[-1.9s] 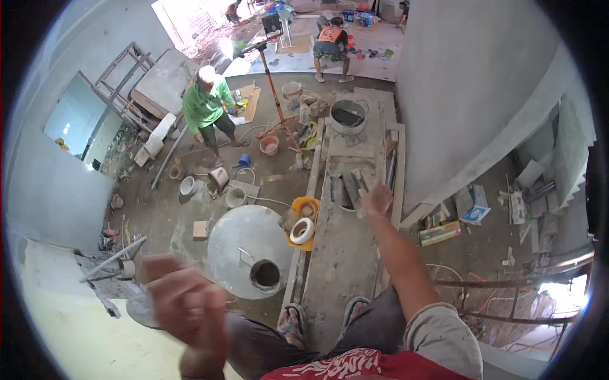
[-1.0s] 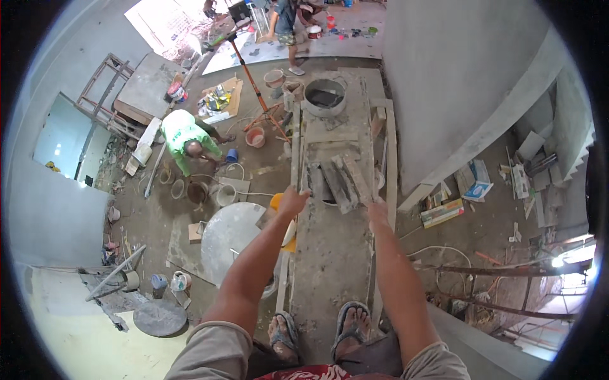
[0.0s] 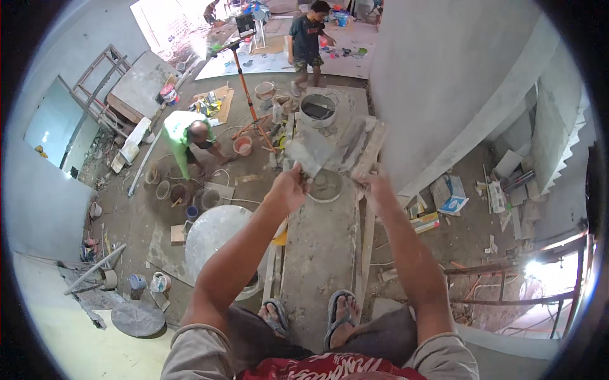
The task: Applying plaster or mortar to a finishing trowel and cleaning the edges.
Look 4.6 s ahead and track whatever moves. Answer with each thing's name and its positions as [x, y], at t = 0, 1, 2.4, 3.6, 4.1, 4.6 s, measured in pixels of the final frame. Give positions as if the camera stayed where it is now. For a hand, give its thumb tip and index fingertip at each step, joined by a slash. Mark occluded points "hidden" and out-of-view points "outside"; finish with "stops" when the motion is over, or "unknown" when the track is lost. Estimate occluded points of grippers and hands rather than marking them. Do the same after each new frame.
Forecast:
large steel finishing trowel with wooden handle: [362, 147] [288, 132] [287, 151] [296, 147] [296, 152] [305, 152]
small wide-blade scraper with dark grip: [309, 154] [303, 165] [380, 164] [347, 142] [345, 142] [350, 159]
left hand: [297, 161]/[303, 163] [278, 179]/[288, 178] [279, 173]/[282, 167] [290, 181]/[277, 158] [291, 184]/[278, 161] [291, 182]/[283, 167]
right hand: [357, 170]/[360, 159] [294, 202]/[297, 197] [363, 164]/[372, 149] [357, 176]/[349, 149] [360, 176]/[349, 151] [356, 176]/[352, 155]

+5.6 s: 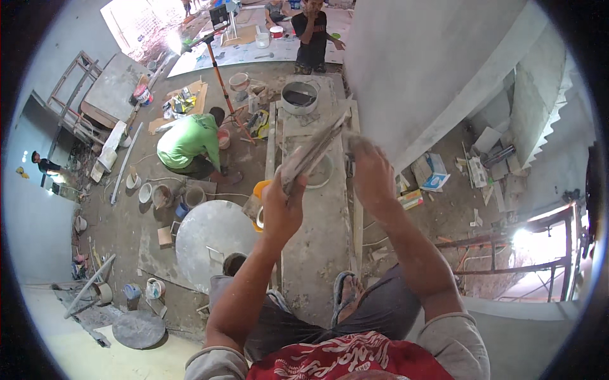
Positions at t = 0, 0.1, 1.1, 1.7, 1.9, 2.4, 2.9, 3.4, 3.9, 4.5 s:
large steel finishing trowel with wooden handle: [314, 150] [318, 148] [291, 143] [289, 143] [292, 139] [280, 173] [304, 192] [300, 185] [302, 176] [297, 176]
small wide-blade scraper with dark grip: [351, 144] [363, 141] [356, 144] [349, 137] [383, 132] [360, 161] [344, 161] [345, 170] [310, 193] [303, 192]
left hand: [305, 176]/[298, 154] [306, 176]/[298, 157] [277, 165]/[269, 143] [280, 165]/[269, 143] [277, 161]/[263, 139] [234, 151]/[261, 143] [260, 155]/[279, 152] [280, 162]/[276, 158] [295, 193]/[297, 189] [290, 196]/[291, 194]
right hand: [360, 153]/[357, 137] [369, 150]/[366, 135] [370, 153]/[355, 141] [367, 154]/[356, 135] [385, 142]/[387, 130] [366, 143]/[355, 138] [354, 150]/[351, 149] [351, 169]/[354, 156] [324, 213]/[314, 196] [319, 211]/[306, 193]

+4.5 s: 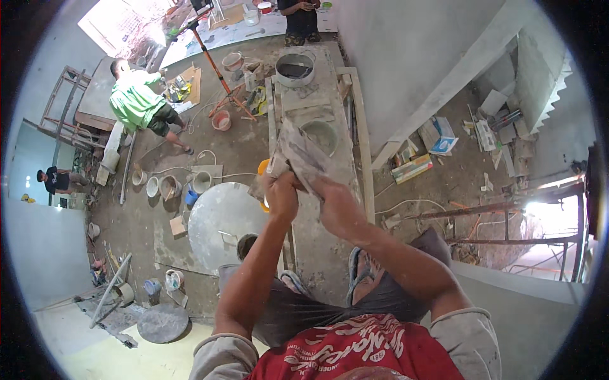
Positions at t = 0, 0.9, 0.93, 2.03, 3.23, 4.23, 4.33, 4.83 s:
large steel finishing trowel with wooden handle: [298, 152] [309, 156] [309, 157] [314, 160] [264, 156] [264, 158] [263, 157] [272, 147]
small wide-blade scraper with dark grip: [306, 169] [317, 165] [322, 157] [331, 162] [353, 159] [344, 160] [357, 149] [308, 175]
left hand: [292, 173]/[294, 172] [306, 174]/[308, 166] [307, 174]/[309, 166] [310, 179]/[313, 168] [228, 137]/[243, 129] [222, 146]/[238, 135] [222, 145]/[237, 135] [257, 151]/[261, 139]
right hand: [325, 187]/[310, 170] [316, 183]/[315, 157] [319, 180]/[317, 155] [324, 173]/[324, 149] [362, 144]/[358, 145] [354, 161]/[353, 153] [360, 151]/[357, 140] [327, 191]/[311, 174]

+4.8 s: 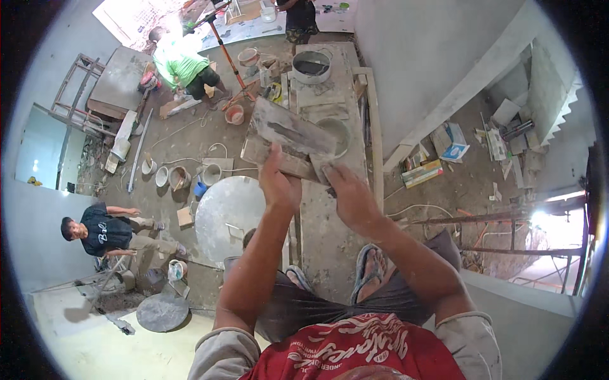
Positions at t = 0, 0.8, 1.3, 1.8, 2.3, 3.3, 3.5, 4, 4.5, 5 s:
large steel finishing trowel with wooden handle: [288, 140] [295, 142] [297, 143] [298, 141] [301, 141] [309, 148] stops
small wide-blade scraper with dark grip: [323, 169] [342, 147] [336, 154] [319, 160] [318, 158] [333, 151] [328, 146] [322, 155] [322, 159] [352, 143]
left hand: [274, 142]/[278, 131] [277, 147]/[280, 133] [283, 149]/[284, 137] [286, 148]/[287, 135] [294, 148]/[291, 137] [308, 170]/[309, 161] [312, 171]/[313, 157] [316, 170]/[315, 151] [316, 173]/[315, 155] [305, 161]/[303, 148]
right hand: [340, 187]/[326, 169] [350, 167]/[341, 150] [346, 167]/[338, 151] [335, 176]/[327, 160] [334, 173]/[327, 160] [327, 171]/[321, 145] [325, 173]/[322, 145] [324, 174]/[323, 144] [321, 173]/[324, 143] [358, 153]/[358, 139]

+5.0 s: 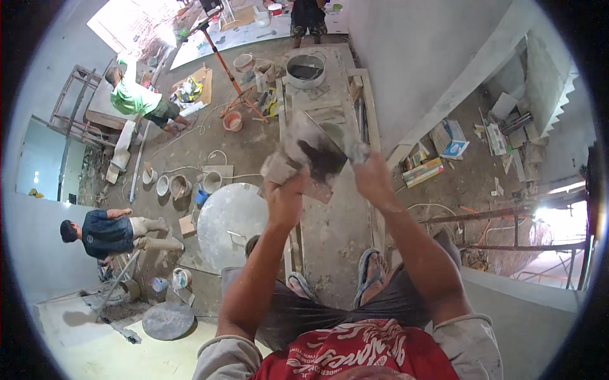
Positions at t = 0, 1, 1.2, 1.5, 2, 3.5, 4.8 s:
large steel finishing trowel with wooden handle: [306, 158] [305, 186] [313, 175] [298, 176] [308, 169] [324, 168] [304, 152]
small wide-blade scraper with dark grip: [350, 149] [319, 179] [310, 205] [297, 204] [303, 214] [371, 184] [397, 167]
left hand: [303, 170]/[300, 157] [301, 172]/[320, 169] [308, 161]/[323, 157] [296, 176]/[306, 173] [299, 173]/[315, 170] [306, 144]/[305, 135] [273, 144]/[272, 148]
right hand: [357, 159]/[357, 145] [324, 200]/[308, 180] [329, 207]/[307, 192] [316, 207]/[293, 191] [316, 225]/[294, 212] [371, 150]/[362, 150] [392, 159]/[384, 146]

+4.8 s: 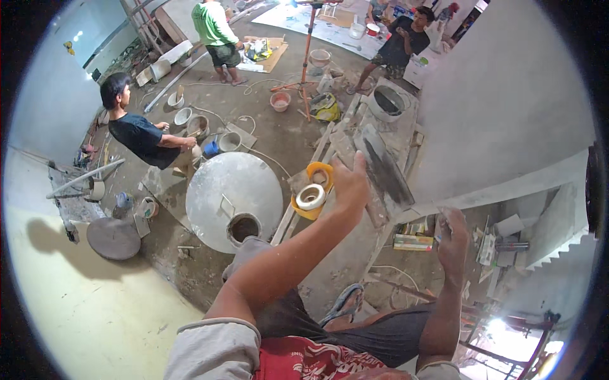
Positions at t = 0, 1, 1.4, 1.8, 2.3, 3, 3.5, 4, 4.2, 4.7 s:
large steel finishing trowel with wooden handle: [375, 173] [397, 205] [389, 190] [381, 192] [389, 205] [388, 196] [373, 195] [384, 199] [375, 186] [362, 188]
small wide-blade scraper with dark grip: [442, 228] [452, 237] [438, 215] [398, 214] [462, 227] [437, 234] [421, 227] [418, 208] [426, 210] [419, 203]
left hand: [355, 150]/[347, 151] [392, 176]/[387, 175] [376, 158]/[368, 155] [380, 168]/[375, 167] [397, 184]/[388, 178] [390, 184]/[377, 171] [365, 163]/[369, 166] [373, 166]/[384, 173] [363, 156]/[370, 159] [353, 167]/[366, 171]
right hand: [441, 219]/[440, 206] [465, 219]/[458, 213] [448, 202]/[461, 201] [399, 229]/[400, 222] [473, 213]/[477, 213] [449, 215]/[454, 211] [440, 197]/[425, 202] [436, 193]/[426, 197] [445, 195]/[437, 195] [426, 209]/[431, 193]

